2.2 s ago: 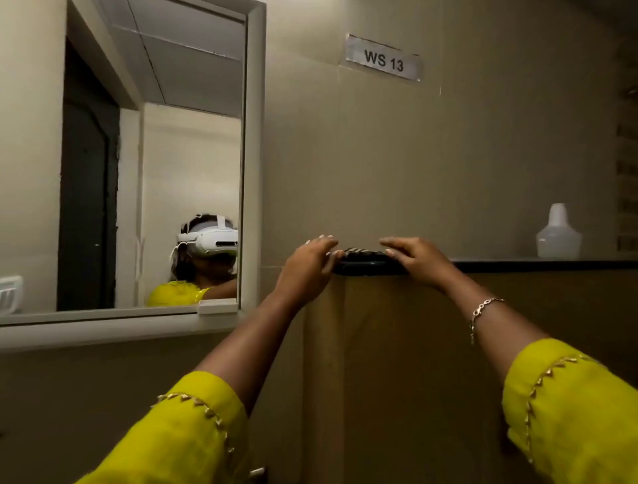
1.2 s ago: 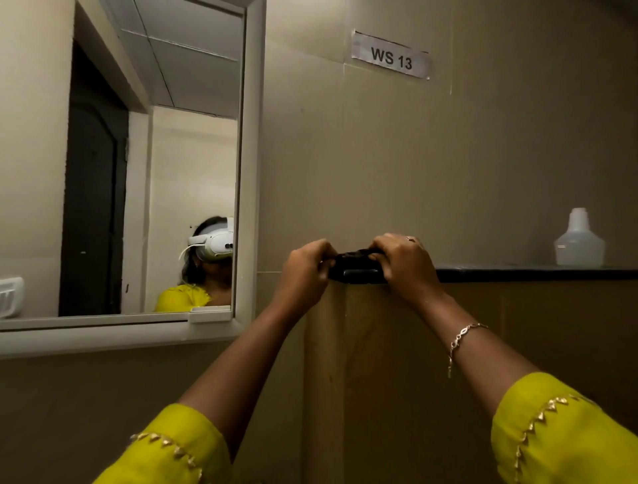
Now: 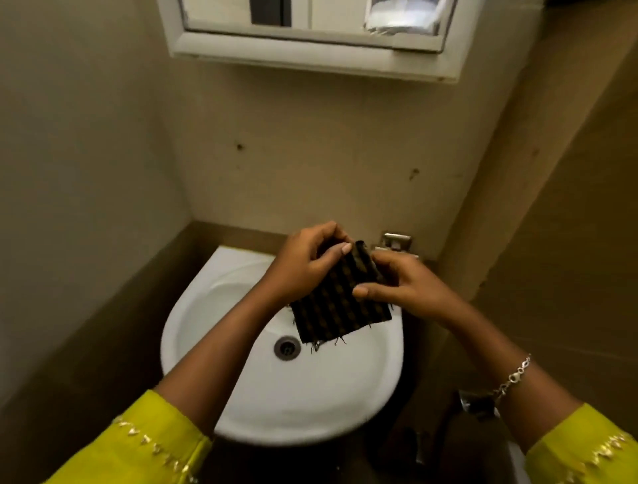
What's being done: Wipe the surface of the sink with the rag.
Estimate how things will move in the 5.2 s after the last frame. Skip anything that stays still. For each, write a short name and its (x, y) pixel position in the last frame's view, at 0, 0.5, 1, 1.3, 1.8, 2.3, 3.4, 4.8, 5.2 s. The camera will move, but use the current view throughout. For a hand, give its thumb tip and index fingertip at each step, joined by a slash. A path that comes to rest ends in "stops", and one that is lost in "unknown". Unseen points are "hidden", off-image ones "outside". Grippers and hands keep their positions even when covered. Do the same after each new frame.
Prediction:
black and tan checkered rag: (341, 297) (254, 338) (262, 261) (269, 281) (271, 279) (274, 269) (207, 266) (217, 277) (200, 285)
left hand: (349, 242)/(354, 247) (261, 284)/(266, 286) (214, 322)/(188, 293) (207, 321)/(182, 295) (204, 321)/(184, 308) (198, 314)/(180, 300) (200, 304)/(180, 296) (189, 301)/(178, 298) (183, 299)/(175, 297)
right hand: (348, 286)/(344, 270) (258, 325)/(248, 318) (264, 266)/(260, 249) (255, 308)/(263, 277) (247, 290)/(267, 291) (253, 276)/(270, 268) (182, 279)/(186, 269) (196, 289)/(206, 277) (185, 292)/(186, 282)

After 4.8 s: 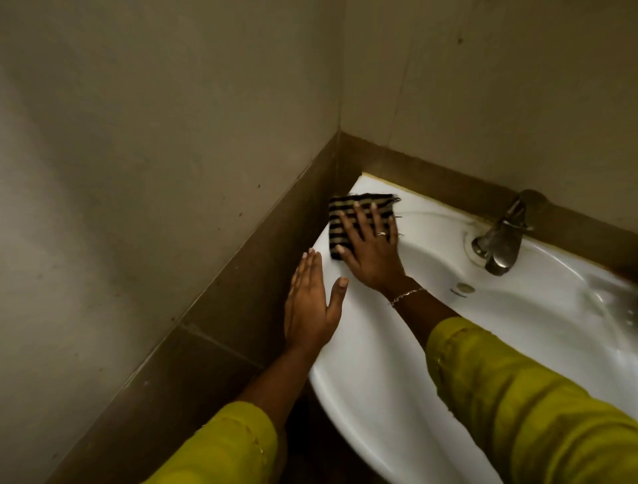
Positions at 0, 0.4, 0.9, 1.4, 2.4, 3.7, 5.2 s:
black and tan checkered rag: (361, 225) (339, 234) (335, 234) (324, 275) (373, 420) outside (627, 360)
left hand: (343, 277)/(314, 249) (335, 274)/(311, 248) (313, 266)/(297, 250) (312, 262)/(312, 256) (382, 359)/(365, 329) (373, 360)/(351, 335) (376, 359)/(346, 341)
right hand: (335, 240)/(343, 219) (323, 243)/(320, 223) (303, 239)/(317, 216) (298, 276)/(313, 242) (354, 453)/(342, 403) outside/(563, 466) (597, 381)/(637, 343)

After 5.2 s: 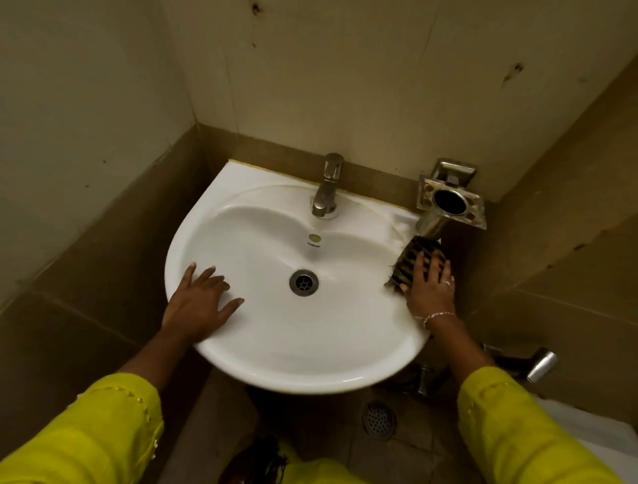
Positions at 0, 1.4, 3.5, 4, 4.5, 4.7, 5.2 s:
black and tan checkered rag: (417, 265) (346, 225) (207, 276) (236, 325) (275, 351) (303, 355) (387, 333)
left hand: (240, 300)/(222, 296) (236, 289)/(222, 272) (211, 271)/(195, 240) (232, 281)/(222, 261) (242, 296)/(234, 272) stops
right hand: (402, 284)/(422, 253) (317, 246)/(331, 226) (218, 308)/(221, 290) (189, 338)/(200, 311) (255, 369)/(251, 337) (284, 372)/(276, 345) (368, 354)/(353, 338)

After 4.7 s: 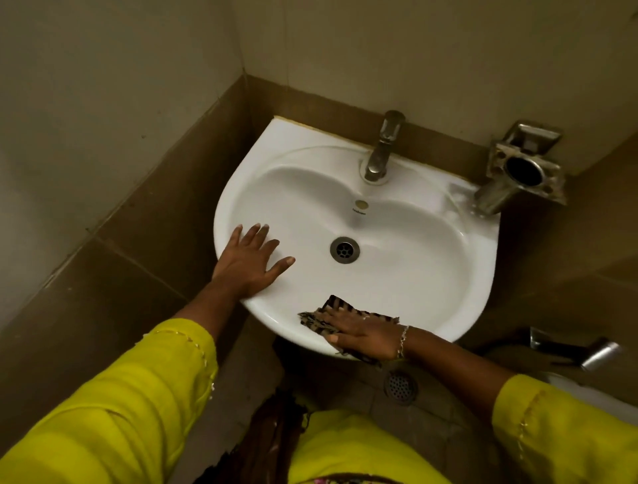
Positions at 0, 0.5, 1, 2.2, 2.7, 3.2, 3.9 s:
black and tan checkered rag: (347, 321) (437, 308) (424, 225) hidden hidden (264, 205) (289, 230)
left hand: (289, 260)/(278, 234) (290, 257)/(276, 239) (290, 251)/(272, 251) (289, 251)/(273, 239) (285, 242)/(274, 227) (278, 238)/(269, 215) (280, 239)/(270, 219)
right hand: (329, 336)/(319, 309) (420, 327)/(397, 309) (446, 245)/(427, 235) unknown

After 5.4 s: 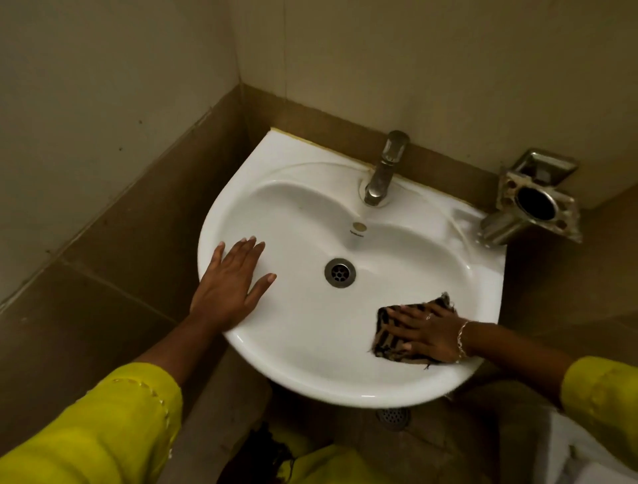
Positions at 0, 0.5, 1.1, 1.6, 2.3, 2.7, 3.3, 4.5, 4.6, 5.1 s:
black and tan checkered rag: (413, 331) (397, 251) (375, 251) (378, 310) (276, 255) (285, 224) (301, 273) (348, 306) (343, 295) (294, 152)
left hand: (274, 270)/(259, 243) (274, 269)/(260, 246) (274, 269)/(259, 249) (275, 270)/(260, 251) (274, 270)/(264, 249) (272, 268)/(263, 248) (272, 269)/(261, 252) (272, 268)/(259, 256) stops
right hand: (408, 347)/(380, 321) (416, 263)/(384, 247) (395, 260)/(364, 251) (374, 330)/(353, 304) (255, 282)/(252, 256) (278, 248)/(278, 227) (285, 290)/(296, 260) (355, 298)/(339, 300) (341, 292)/(334, 286) (304, 176)/(281, 146)

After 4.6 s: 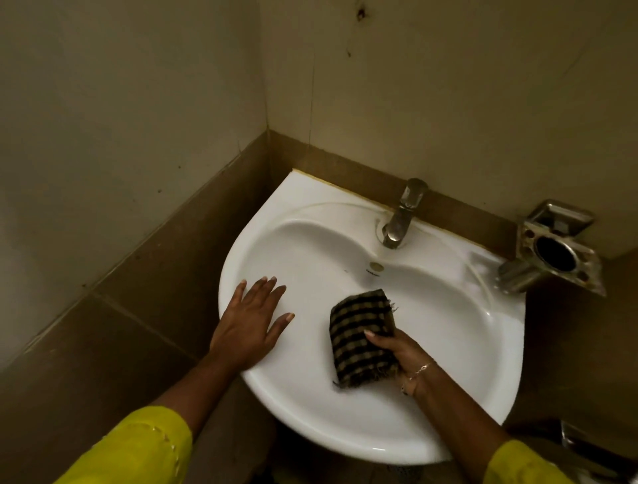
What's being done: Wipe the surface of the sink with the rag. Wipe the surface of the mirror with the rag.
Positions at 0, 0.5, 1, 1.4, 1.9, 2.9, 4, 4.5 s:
black and tan checkered rag: (362, 338) (318, 195) (351, 269) (382, 304) (363, 336) (327, 294) hidden hidden
left hand: (291, 306)/(278, 292) (290, 306)/(277, 293) (290, 307)/(276, 294) (291, 308)/(276, 295) (292, 308)/(275, 296) (295, 307)/(279, 279) unknown
right hand: (362, 336)/(351, 326) (326, 217)/(306, 189) (350, 287)/(335, 262) (367, 341)/(369, 304) (351, 344)/(350, 318) (339, 288)/(318, 276) unknown

